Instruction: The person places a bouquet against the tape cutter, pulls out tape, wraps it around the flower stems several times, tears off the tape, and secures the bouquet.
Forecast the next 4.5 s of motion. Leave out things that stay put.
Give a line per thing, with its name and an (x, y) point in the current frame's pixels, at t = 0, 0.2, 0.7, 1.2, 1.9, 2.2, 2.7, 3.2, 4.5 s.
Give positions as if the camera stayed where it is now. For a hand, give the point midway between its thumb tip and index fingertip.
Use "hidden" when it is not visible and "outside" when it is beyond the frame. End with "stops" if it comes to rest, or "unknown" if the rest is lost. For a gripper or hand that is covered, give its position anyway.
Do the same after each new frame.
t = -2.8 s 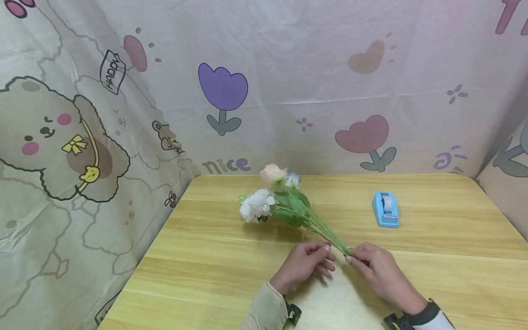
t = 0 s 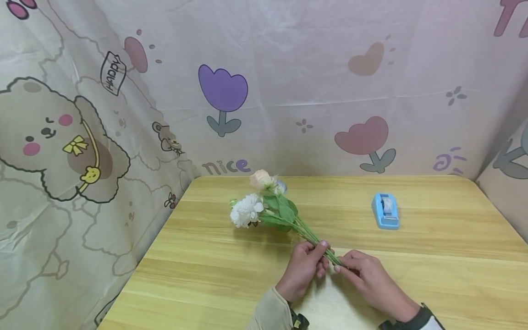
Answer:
bouquet of artificial flowers: (281, 213) (281, 213) (280, 214) (276, 215) (271, 218) stops
right hand: (331, 269) (330, 269) (329, 269) (331, 269) (334, 264) stops

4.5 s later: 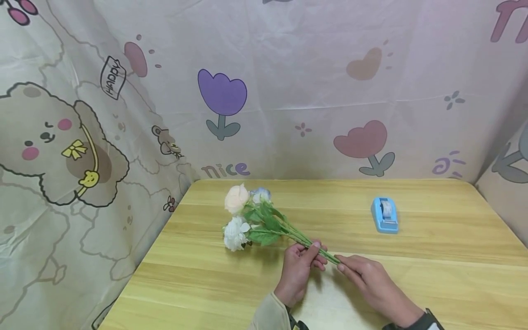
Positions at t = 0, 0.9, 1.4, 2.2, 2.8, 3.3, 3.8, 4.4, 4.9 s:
bouquet of artificial flowers: (268, 223) (267, 225) (270, 226) (271, 226) (277, 230) (283, 228) (286, 227) (290, 225) (294, 222)
left hand: (318, 247) (320, 247) (321, 247) (322, 248) (331, 254) (337, 251) (340, 249) (344, 247) (347, 244)
right hand: (334, 265) (336, 266) (337, 265) (339, 266) (348, 272) (353, 271) (355, 270) (360, 268) (363, 265)

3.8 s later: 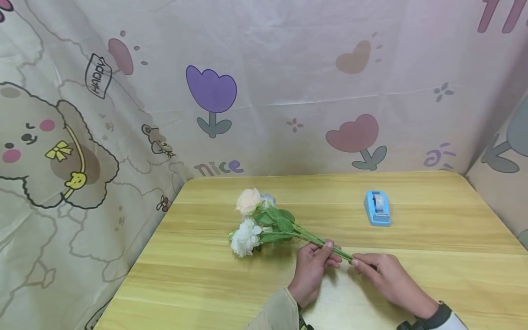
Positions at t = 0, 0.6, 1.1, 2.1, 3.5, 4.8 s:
bouquet of artificial flowers: (278, 225) (283, 223) (287, 220) (289, 218) (295, 214) (300, 211)
left hand: (332, 247) (336, 244) (339, 241) (342, 240) (349, 237) (353, 232)
right hand: (348, 267) (352, 265) (355, 262) (358, 260) (365, 256) (369, 251)

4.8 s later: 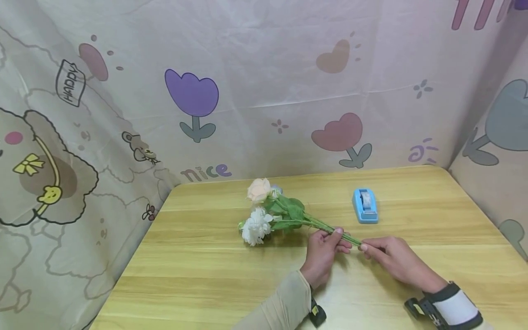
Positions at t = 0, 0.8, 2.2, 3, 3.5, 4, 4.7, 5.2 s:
bouquet of artificial flowers: (288, 214) (289, 213) (293, 212) (295, 211) (297, 210) (299, 209) (302, 208) (305, 207)
left hand: (341, 232) (343, 231) (347, 230) (348, 228) (350, 227) (352, 226) (355, 225) (357, 224)
right hand: (357, 250) (359, 250) (363, 248) (364, 245) (366, 243) (368, 242) (370, 241) (373, 242)

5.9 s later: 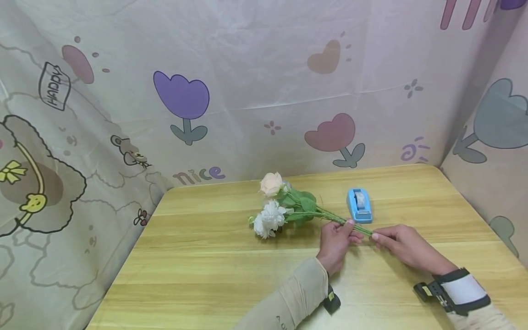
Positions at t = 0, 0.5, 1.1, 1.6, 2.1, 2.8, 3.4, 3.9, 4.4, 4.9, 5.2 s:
right hand: (369, 241) (371, 239) (371, 239) (371, 238) (372, 238) (374, 237) (374, 235) (374, 233) stops

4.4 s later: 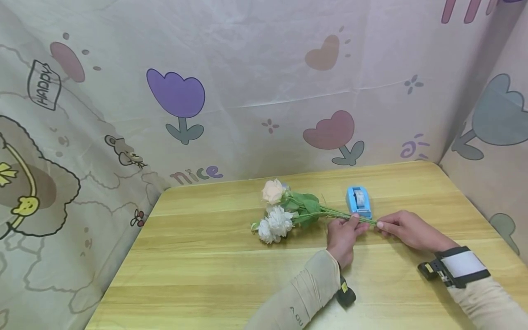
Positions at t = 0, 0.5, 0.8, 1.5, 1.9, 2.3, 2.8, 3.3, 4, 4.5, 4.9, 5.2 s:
right hand: (375, 231) (374, 230) (374, 229) (373, 227) (371, 224) (370, 210) (364, 205) stops

